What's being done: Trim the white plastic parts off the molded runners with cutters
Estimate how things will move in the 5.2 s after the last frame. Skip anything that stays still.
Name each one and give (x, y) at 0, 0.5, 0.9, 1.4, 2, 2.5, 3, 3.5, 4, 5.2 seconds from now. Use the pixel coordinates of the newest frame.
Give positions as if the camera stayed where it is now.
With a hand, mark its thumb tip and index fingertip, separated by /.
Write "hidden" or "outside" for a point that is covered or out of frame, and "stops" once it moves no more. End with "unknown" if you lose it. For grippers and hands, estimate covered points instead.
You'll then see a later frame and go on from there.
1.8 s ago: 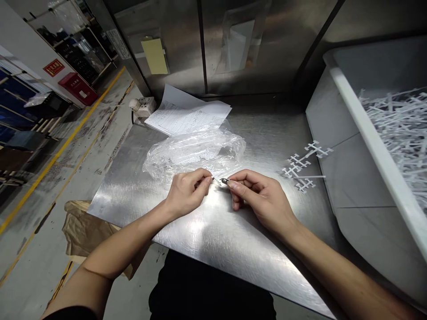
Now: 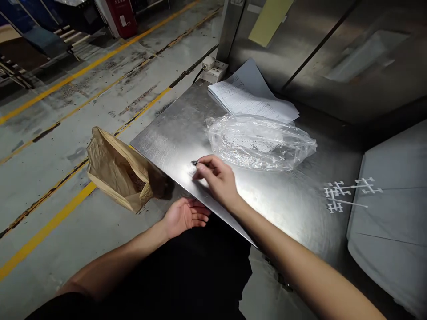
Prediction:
small metal cutters: (196, 164) (200, 203) outside (320, 213) (318, 232) (354, 223) (306, 158) (289, 169) stops
white plastic runner: (333, 199) (333, 199) (333, 199) (333, 199) (316, 191) (301, 183) (268, 172) (267, 178) stops
tiny white plastic part: (207, 201) (183, 236) hidden hidden hidden hidden hidden hidden hidden hidden
left hand: (194, 197)/(203, 208) (194, 212)/(204, 225) (357, 134)/(337, 131) unknown
right hand: (196, 165)/(196, 166) (203, 205)/(198, 202) outside (323, 215)/(312, 211) (315, 231)/(314, 226) (362, 227)/(348, 217) (305, 161)/(304, 156) (285, 169)/(285, 162) (284, 171)/(283, 167) (285, 171)/(279, 171)

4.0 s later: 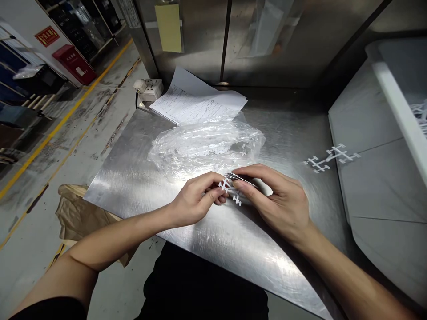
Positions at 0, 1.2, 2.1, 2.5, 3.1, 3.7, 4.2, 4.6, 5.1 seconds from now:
small metal cutters: (240, 179) (242, 176) (238, 181) (232, 180) (232, 178) (230, 176) (237, 172) (249, 167) (241, 181)
white plastic runner: (230, 191) (232, 187) (232, 190) (233, 191) (232, 187) (230, 186) (226, 185) (214, 174) (209, 170)
left hand: (224, 189)/(229, 189) (226, 189)/(226, 190) (225, 188)/(229, 192) (225, 189)/(227, 192) (230, 189)/(228, 192) (224, 186)/(224, 190) (221, 184)/(222, 187) (210, 176)/(212, 179) (209, 175)/(206, 176)
right hand: (235, 179)/(232, 174) (237, 177)/(234, 179) (232, 181)/(231, 184) (231, 178)/(229, 184) (233, 175)/(232, 184) (232, 173)/(232, 183) (239, 173)/(237, 177) (250, 169)/(247, 168) (236, 182)/(235, 182)

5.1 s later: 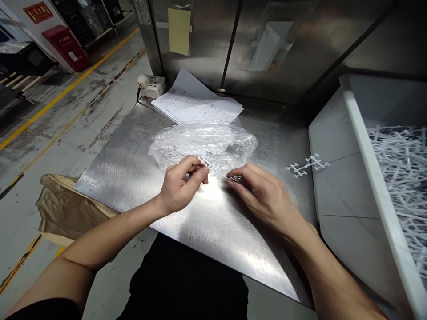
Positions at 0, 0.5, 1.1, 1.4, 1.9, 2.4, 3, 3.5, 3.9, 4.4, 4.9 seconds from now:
small metal cutters: (235, 179) (228, 178) (247, 161) (244, 160) (255, 162) (252, 169) (236, 177) (233, 178) (231, 180) (228, 182) (231, 176)
white plastic runner: (207, 166) (212, 169) (217, 175) (219, 177) (219, 177) (215, 172) (216, 174) (220, 181) (224, 185) (217, 179) (214, 168)
left hand: (208, 170)/(205, 172) (210, 173)/(207, 177) (212, 176)/(211, 180) (214, 178)/(212, 182) (215, 179)/(214, 183) (213, 175)/(214, 177) (216, 174)/(216, 177) (219, 177)/(218, 175) (223, 182)/(224, 184) (215, 174)/(217, 175) (214, 168)/(211, 174)
right hand: (230, 180)/(229, 180) (227, 180)/(227, 183) (239, 161)/(238, 160) (236, 160)/(234, 159) (242, 164)/(243, 162) (245, 169)/(236, 157) (235, 182)/(232, 181) (219, 188)/(223, 159) (220, 189)/(223, 155) (221, 186)/(221, 181) (234, 181)/(230, 176)

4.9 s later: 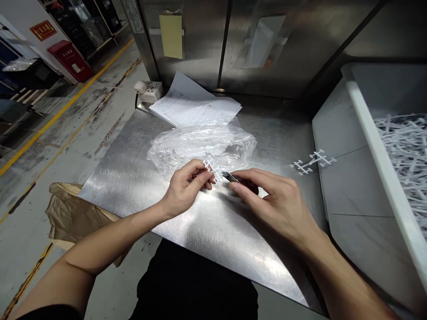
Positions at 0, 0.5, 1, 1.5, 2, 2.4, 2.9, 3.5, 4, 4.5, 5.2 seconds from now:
white plastic runner: (212, 171) (213, 172) (214, 174) (215, 175) (214, 174) (220, 178) stops
right hand: (233, 183)/(230, 178) (233, 183)/(228, 179) (233, 184)/(228, 179) (235, 183)/(227, 180) (232, 181)/(226, 182) (232, 177)/(230, 184) (230, 183)/(227, 182) (228, 180)/(229, 189) (238, 175)/(235, 178) (234, 181)/(230, 181) (230, 186)/(227, 184)

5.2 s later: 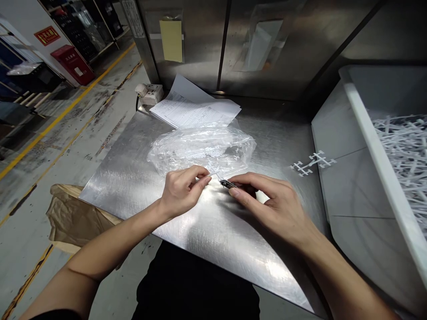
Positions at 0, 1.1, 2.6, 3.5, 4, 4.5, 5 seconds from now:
small metal cutters: (229, 184) (230, 186) (231, 179) (231, 181) (230, 180) (233, 177) (236, 178)
white plastic runner: (216, 179) (218, 179) (218, 178) (219, 179) (220, 180) (218, 177) (223, 185)
left hand: (209, 177)/(209, 178) (210, 177)/(210, 179) (209, 179)/(208, 180) (211, 180)/(211, 180) (210, 181)/(212, 182) (208, 177)/(209, 179) (213, 185)/(218, 188)
right hand: (230, 187)/(227, 185) (233, 189)/(230, 184) (231, 179)/(232, 185) (232, 183)/(231, 183) (232, 182)/(230, 183) (235, 179)/(234, 181) (237, 180)/(236, 179)

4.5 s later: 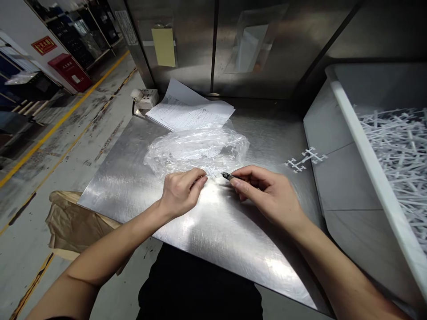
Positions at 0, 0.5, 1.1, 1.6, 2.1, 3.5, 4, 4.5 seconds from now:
white plastic runner: (213, 177) (219, 185) (222, 188) stops
left hand: (204, 177)/(205, 179) (209, 185)/(214, 188) (211, 189)/(216, 191) (212, 189)/(214, 192) (214, 192)/(216, 195) stops

